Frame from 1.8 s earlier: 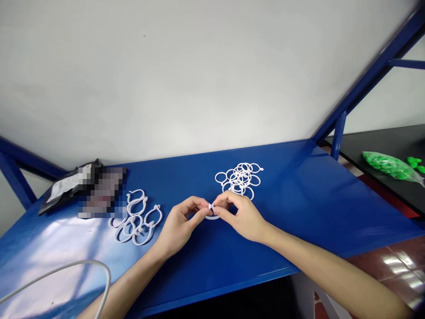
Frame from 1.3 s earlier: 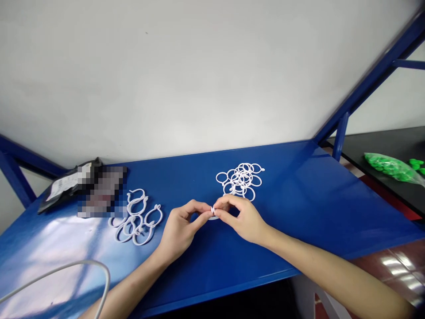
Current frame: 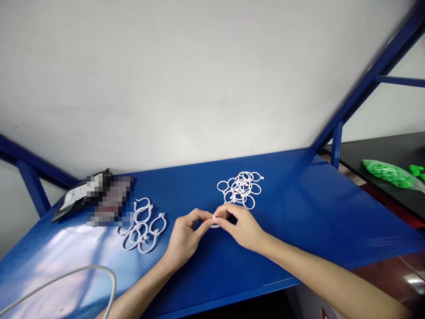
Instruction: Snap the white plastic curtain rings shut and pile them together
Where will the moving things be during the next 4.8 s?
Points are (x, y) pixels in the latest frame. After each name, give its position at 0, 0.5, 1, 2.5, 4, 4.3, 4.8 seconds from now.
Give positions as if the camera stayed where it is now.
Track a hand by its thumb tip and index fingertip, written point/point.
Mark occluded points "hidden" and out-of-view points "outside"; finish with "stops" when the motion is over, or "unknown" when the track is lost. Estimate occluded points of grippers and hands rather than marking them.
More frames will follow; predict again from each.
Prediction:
white plastic curtain ring: (157, 225) (157, 225) (178, 211) (214, 220) (240, 191) hidden hidden
white plastic curtain ring: (147, 243) (147, 243) (147, 243) (147, 243) (147, 243) (161, 224) (184, 208)
left hand: (214, 218)/(215, 220) (168, 209)/(162, 205) (181, 203)/(184, 201) (211, 215)/(211, 216) (157, 221)/(166, 212) (173, 209)/(172, 213) (185, 200)/(182, 201)
right hand: (215, 218)/(214, 220) (234, 188)/(229, 188) (223, 204)/(219, 202) (216, 214)/(213, 215) (235, 186)/(233, 188) (231, 193)/(227, 193) (220, 212)/(216, 212)

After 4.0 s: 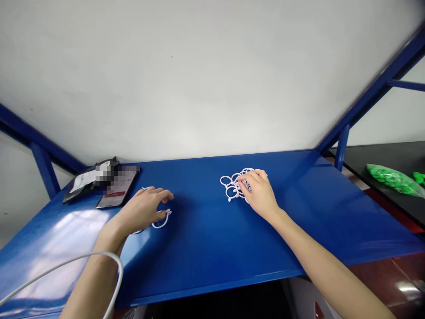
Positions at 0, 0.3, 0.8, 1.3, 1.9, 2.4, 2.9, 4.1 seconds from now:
white plastic curtain ring: (160, 219) (172, 207) (198, 191) (222, 201) (217, 199) (215, 201) (245, 186) hidden
white plastic curtain ring: (176, 215) (176, 215) (176, 215) (176, 215) (176, 215) (176, 215) (179, 215) (217, 210)
left hand: (162, 209)/(171, 201) (177, 199)/(176, 203) (190, 190)/(187, 191) (214, 207)/(213, 207) (216, 212)/(217, 211) (217, 212)/(220, 211) (180, 209)/(184, 208) (212, 206)/(212, 207)
right hand: (239, 181)/(236, 182) (235, 186)/(232, 186) (224, 203)/(220, 203) (220, 207)/(218, 207) (220, 212)/(220, 213) (219, 213)/(220, 214) (239, 183)/(237, 183) (220, 208)/(219, 206)

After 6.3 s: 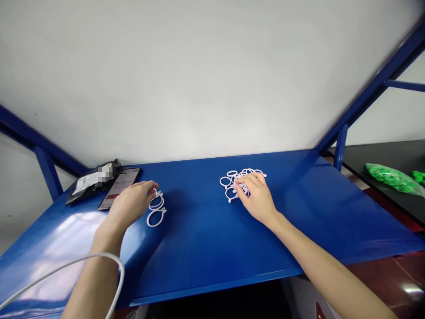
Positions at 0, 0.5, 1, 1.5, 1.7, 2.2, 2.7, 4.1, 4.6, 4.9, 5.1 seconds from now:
white plastic curtain ring: (189, 211) (211, 217) (217, 208) (217, 208) (217, 209) (218, 212) (241, 187) hidden hidden hidden hidden
white plastic curtain ring: (156, 203) (156, 203) (156, 203) (156, 203) (156, 203) (156, 203) hidden (216, 210) stops
left hand: (156, 191)/(159, 190) (211, 208)/(216, 206) (214, 207)/(215, 207) (216, 209)/(216, 209) (216, 212)/(217, 211) (217, 216)/(218, 218) (175, 188)/(167, 193) (216, 209)/(214, 211) (216, 211)/(216, 213) (215, 214)/(218, 215) (215, 216)/(218, 216)
right hand: (237, 185)/(234, 185) (216, 214)/(214, 210) (219, 207)/(217, 205) (219, 210)/(217, 210) (218, 210)/(218, 213) (219, 214)/(220, 218) (235, 186)/(233, 187) (220, 211)/(219, 210) (219, 212)/(218, 214) (220, 215)/(221, 218) (220, 216)/(221, 220)

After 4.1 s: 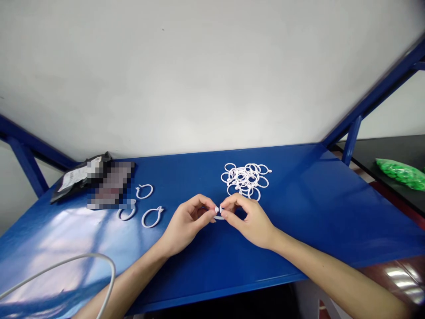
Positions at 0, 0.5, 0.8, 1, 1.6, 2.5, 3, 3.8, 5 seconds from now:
white plastic curtain ring: (218, 214) (219, 213) (220, 215) (220, 215) (251, 186) hidden hidden hidden hidden
white plastic curtain ring: (144, 191) (144, 191) (144, 191) (144, 191) (174, 196) (217, 202) (220, 212) (212, 213) (220, 212)
left hand: (217, 210)/(216, 211) (218, 212)/(217, 213) (217, 216)/(220, 216) (217, 217)/(220, 218) (168, 181)/(163, 179) (212, 213)/(216, 218) (215, 214)/(219, 212) (212, 203)/(211, 206) (218, 213)/(218, 214)
right hand: (222, 212)/(221, 211) (221, 213)/(220, 215) (222, 216)/(223, 220) (222, 218)/(224, 222) (241, 181)/(238, 180) (220, 208)/(217, 205) (219, 216)/(213, 205) (219, 211)/(219, 208) (222, 213)/(222, 217)

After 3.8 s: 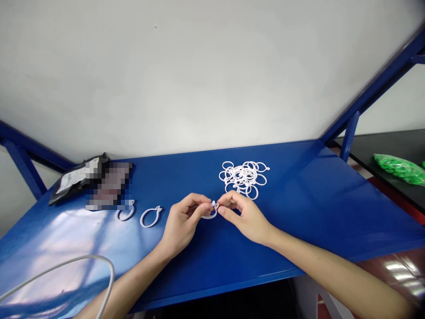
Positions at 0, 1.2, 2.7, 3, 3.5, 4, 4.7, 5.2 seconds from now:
white plastic curtain ring: (150, 217) (150, 217) (150, 228) (194, 200) (227, 203) (221, 205) (221, 207) (250, 178)
white plastic curtain ring: (126, 212) (126, 212) (126, 212) (126, 212) (126, 212) (126, 212) (126, 212) (134, 207)
left hand: (209, 202)/(209, 204) (216, 211)/(216, 212) (152, 218)/(162, 212) (191, 196)/(190, 198) (219, 199)/(218, 200) (219, 200)/(219, 201) (221, 210)/(223, 209) (168, 183)/(164, 177)
right hand: (217, 209)/(217, 207) (220, 211)/(220, 215) (226, 198)/(222, 196) (221, 204)/(218, 199) (225, 199)/(223, 194) (223, 202)/(221, 199) (224, 207)/(225, 213) (244, 174)/(240, 173)

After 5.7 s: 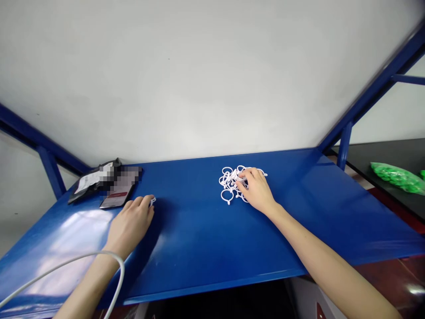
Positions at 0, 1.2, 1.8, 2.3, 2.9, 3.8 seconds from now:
white plastic curtain ring: (149, 204) (201, 191) (218, 205) (217, 206) (232, 189) hidden
left hand: (152, 205)/(153, 199) (202, 191)/(204, 189) (218, 202)/(218, 205) (219, 208)/(218, 210) (210, 202)/(212, 192) (207, 202)/(209, 194)
right hand: (237, 181)/(238, 178) (238, 183)/(235, 176) (220, 203)/(219, 206) (221, 207)/(220, 213) (230, 190)/(227, 191) (235, 181)/(238, 169)

